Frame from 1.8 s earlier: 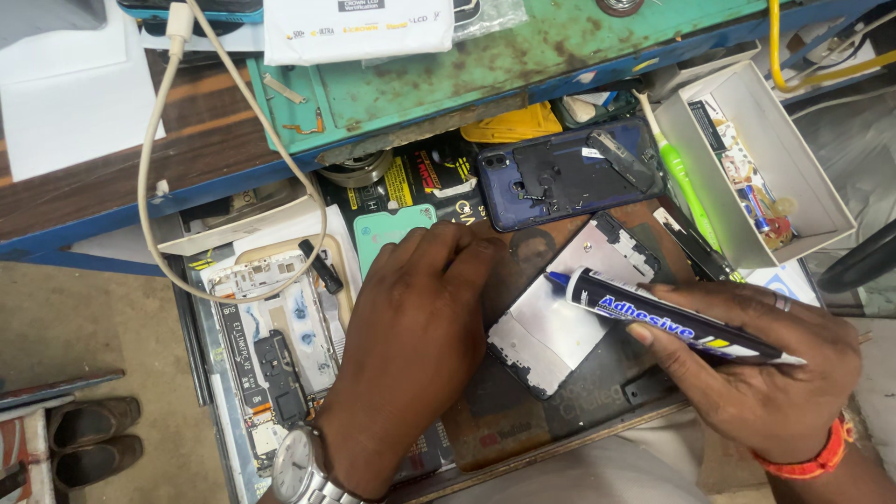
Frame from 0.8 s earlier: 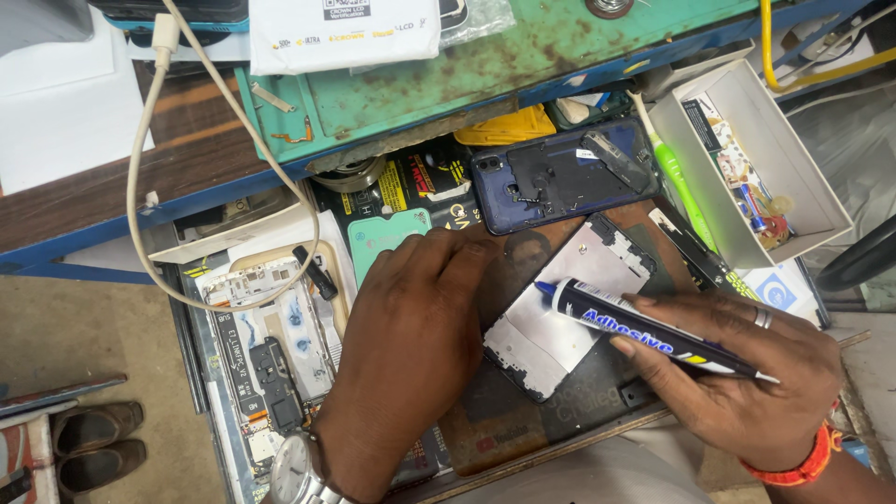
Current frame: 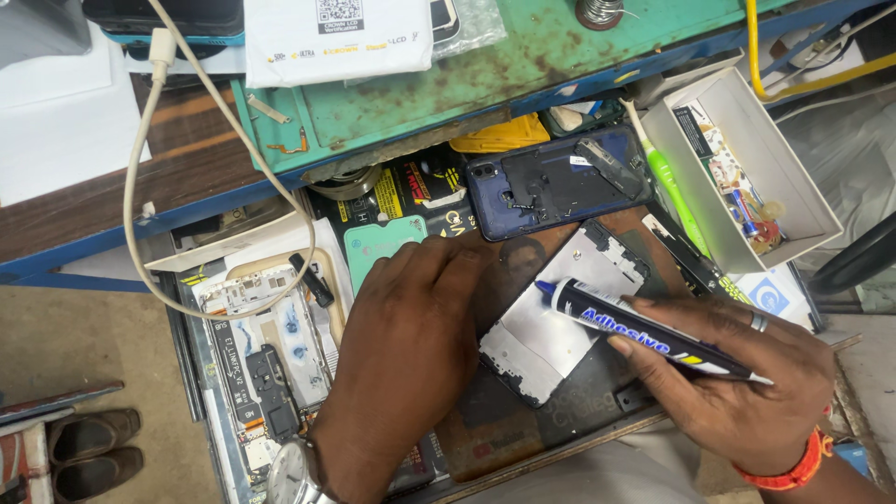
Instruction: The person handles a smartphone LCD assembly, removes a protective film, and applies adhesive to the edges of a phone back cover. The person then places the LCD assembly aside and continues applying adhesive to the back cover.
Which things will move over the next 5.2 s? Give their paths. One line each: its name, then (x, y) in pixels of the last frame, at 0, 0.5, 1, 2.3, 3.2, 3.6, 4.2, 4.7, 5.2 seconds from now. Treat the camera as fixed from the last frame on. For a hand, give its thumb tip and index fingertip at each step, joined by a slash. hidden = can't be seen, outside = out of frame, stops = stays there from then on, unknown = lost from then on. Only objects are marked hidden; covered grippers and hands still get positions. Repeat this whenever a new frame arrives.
black adhesive tube with blue nozzle: (647, 333) (653, 326) (660, 320) (677, 299) (684, 292) (687, 290) (690, 287) (715, 307) (597, 264)
phone frame with silver metal plate: (564, 312) (564, 312) (564, 312) (564, 312) (564, 312) (564, 312) (564, 312) (568, 316) (557, 339)
left hand: (455, 309)/(483, 250) (454, 305)/(482, 247) (458, 315)/(482, 246) (454, 308)/(482, 247) (457, 324)/(491, 269) (456, 330)/(490, 272) (457, 330)/(496, 276) (479, 350)/(506, 290) (478, 435)/(478, 417)
right hand: (623, 334)/(650, 298) (632, 328)/(660, 294) (639, 319)/(667, 290) (654, 306)/(684, 272) (658, 294)/(689, 263) (662, 291)/(691, 263) (670, 290)/(699, 264) (718, 314)/(682, 289) (600, 272)/(556, 226)

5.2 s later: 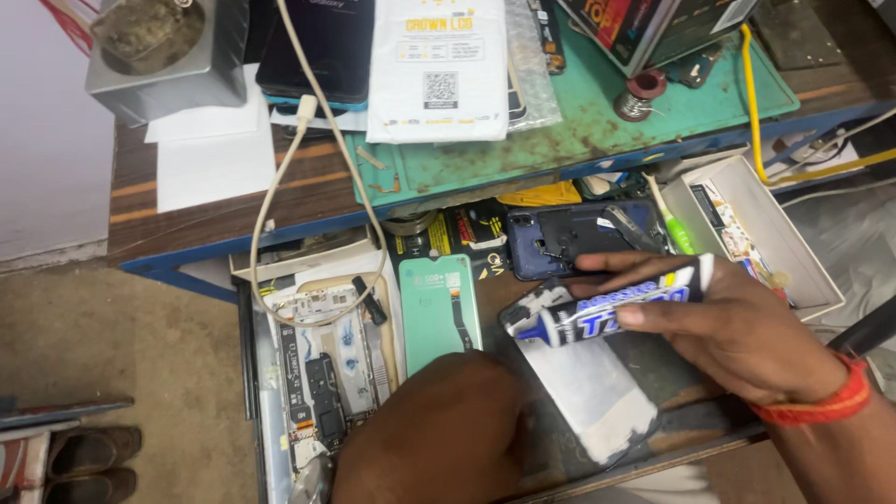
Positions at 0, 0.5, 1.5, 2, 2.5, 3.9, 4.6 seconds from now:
black adhesive tube with blue nozzle: (620, 307) (614, 335) (602, 337) (604, 339) (609, 331) (613, 324) (616, 321)
left hand: (507, 451)/(506, 436) (457, 348)/(470, 328) (427, 313)/(436, 259) (435, 314)/(442, 263) (436, 314)/(445, 270) (440, 318)/(452, 272) (442, 318)/(452, 273)
right hand: (624, 313)/(586, 272) (606, 356)/(600, 310) (595, 357)/(589, 314) (595, 358)/(589, 317) (596, 347)/(594, 305) (598, 338)/(602, 298) (600, 335)/(604, 292)

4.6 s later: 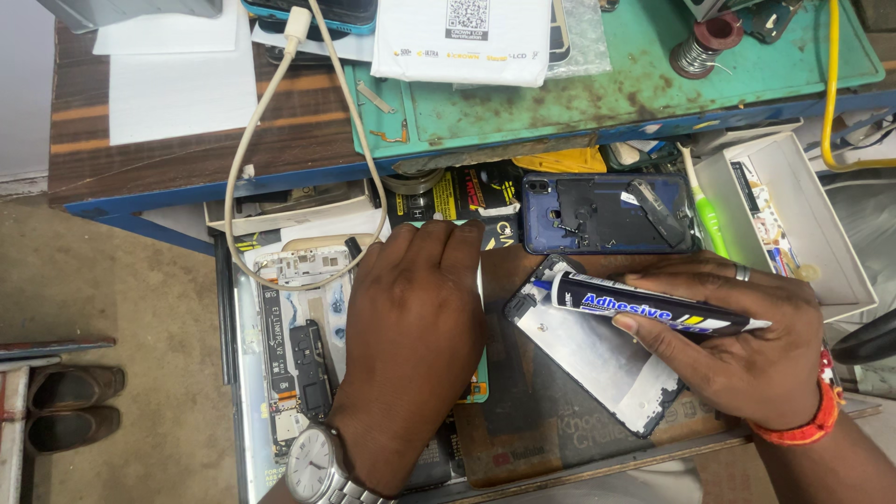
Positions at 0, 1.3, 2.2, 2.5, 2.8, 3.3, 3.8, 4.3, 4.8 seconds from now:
black adhesive tube with blue nozzle: (647, 305) (664, 291) (710, 298) (757, 407) (744, 412) (723, 282) (620, 377) (608, 420) (601, 417)
phone frame with silver metal plate: (595, 344) (595, 344) (595, 344) (589, 343) (587, 335) (578, 319) (582, 346) stops
left hand: (455, 287)/(469, 238) (460, 288)/(475, 238) (470, 300)/(488, 247) (482, 321)/(517, 269) (498, 309)/(503, 287) (504, 394)/(520, 362) (497, 284)/(494, 264) (478, 274)/(485, 257) (463, 287)/(493, 239)
right hand: (627, 319)/(638, 273) (637, 301)/(653, 257) (687, 322)/(692, 292) (756, 413)/(739, 389) (763, 419)/(727, 398) (720, 290)/(698, 263) (600, 388)/(617, 343) (584, 419)/(602, 381) (579, 425)/(593, 377)

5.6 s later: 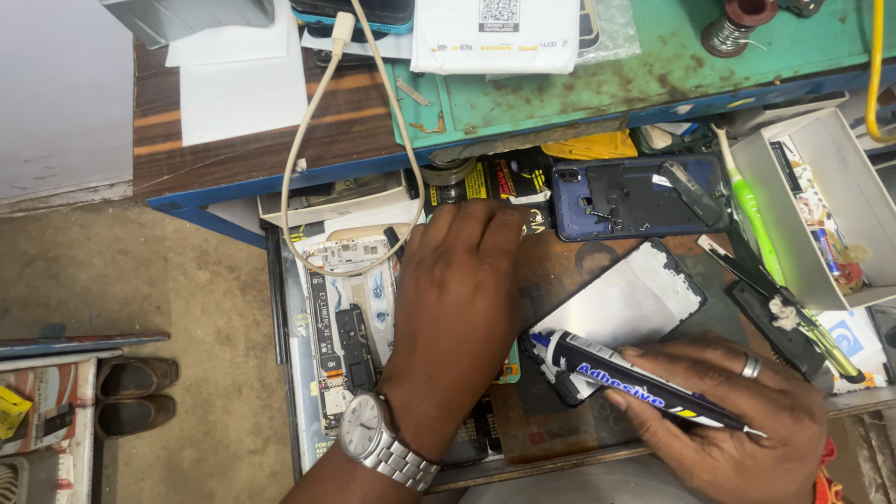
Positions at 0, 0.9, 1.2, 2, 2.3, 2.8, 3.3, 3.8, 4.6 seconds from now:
black adhesive tube with blue nozzle: (641, 384) (650, 374) (653, 372) (654, 370) (661, 369) (660, 370) (668, 366) (670, 367) (683, 357)
right hand: (618, 388)/(638, 344) (627, 381)/(648, 339) (628, 378)/(650, 337) (630, 374)/(656, 337) (635, 369)/(665, 332) (635, 372)/(664, 335) (642, 367)/(677, 330) (642, 367)/(676, 333) (657, 356)/(693, 327)

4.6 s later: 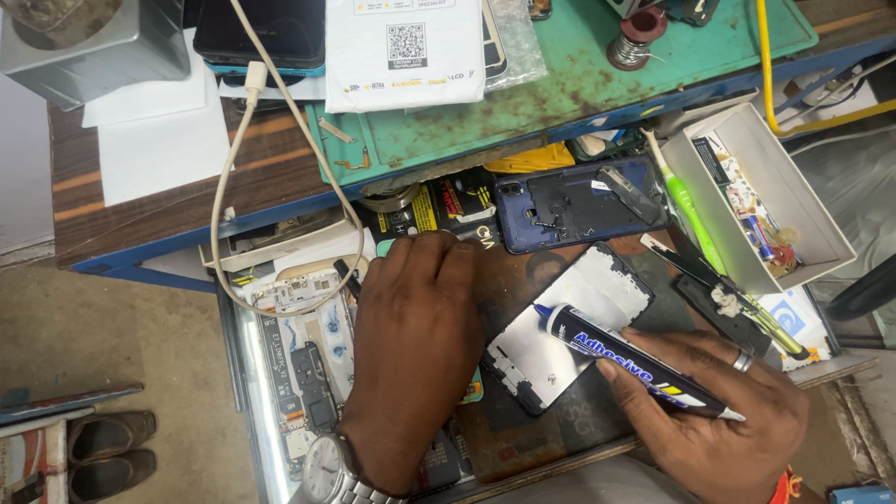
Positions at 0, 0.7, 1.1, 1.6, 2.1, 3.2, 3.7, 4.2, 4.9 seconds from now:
black adhesive tube with blue nozzle: (634, 361) (635, 359) (636, 356) (646, 347) (652, 343) (669, 325) (673, 320) (677, 318) (684, 314)
right hand: (611, 363)/(639, 330) (612, 360)/(639, 325) (614, 360)/(641, 325) (625, 348)/(655, 314) (629, 341)/(658, 310) (643, 333)/(667, 295) (648, 326)/(675, 287) (653, 320)/(676, 284) (661, 313)/(688, 283)

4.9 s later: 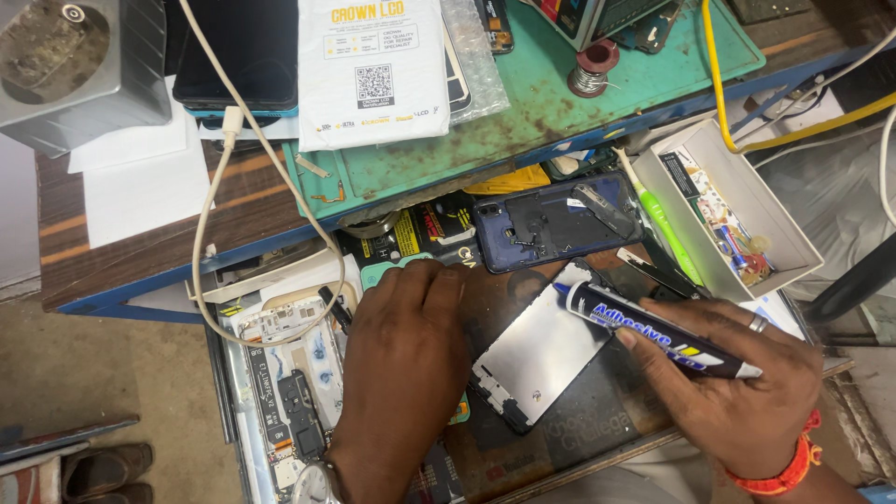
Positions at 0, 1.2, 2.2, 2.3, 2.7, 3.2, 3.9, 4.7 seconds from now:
black adhesive tube with blue nozzle: (652, 330) (660, 318) (668, 314) (671, 311) (685, 351) (589, 289) (584, 339) (577, 338)
phone frame with silver metal plate: (549, 346) (549, 346) (549, 346) (549, 346) (555, 348) (561, 358) (552, 365) (552, 365)
left hand: (442, 316)/(454, 277) (456, 347)/(518, 284) (459, 348)/(518, 291) (457, 350)/(511, 294) (463, 358)/(518, 304) (477, 439)/(480, 428) (409, 314)/(412, 272) (412, 318)/(414, 278)
right hand: (631, 330)/(654, 300) (642, 324)/(664, 288) (644, 314)/(670, 283) (648, 312)/(672, 285) (696, 350)/(673, 317) (591, 291)/(568, 269) (572, 357)/(570, 311) (563, 353)/(562, 309)

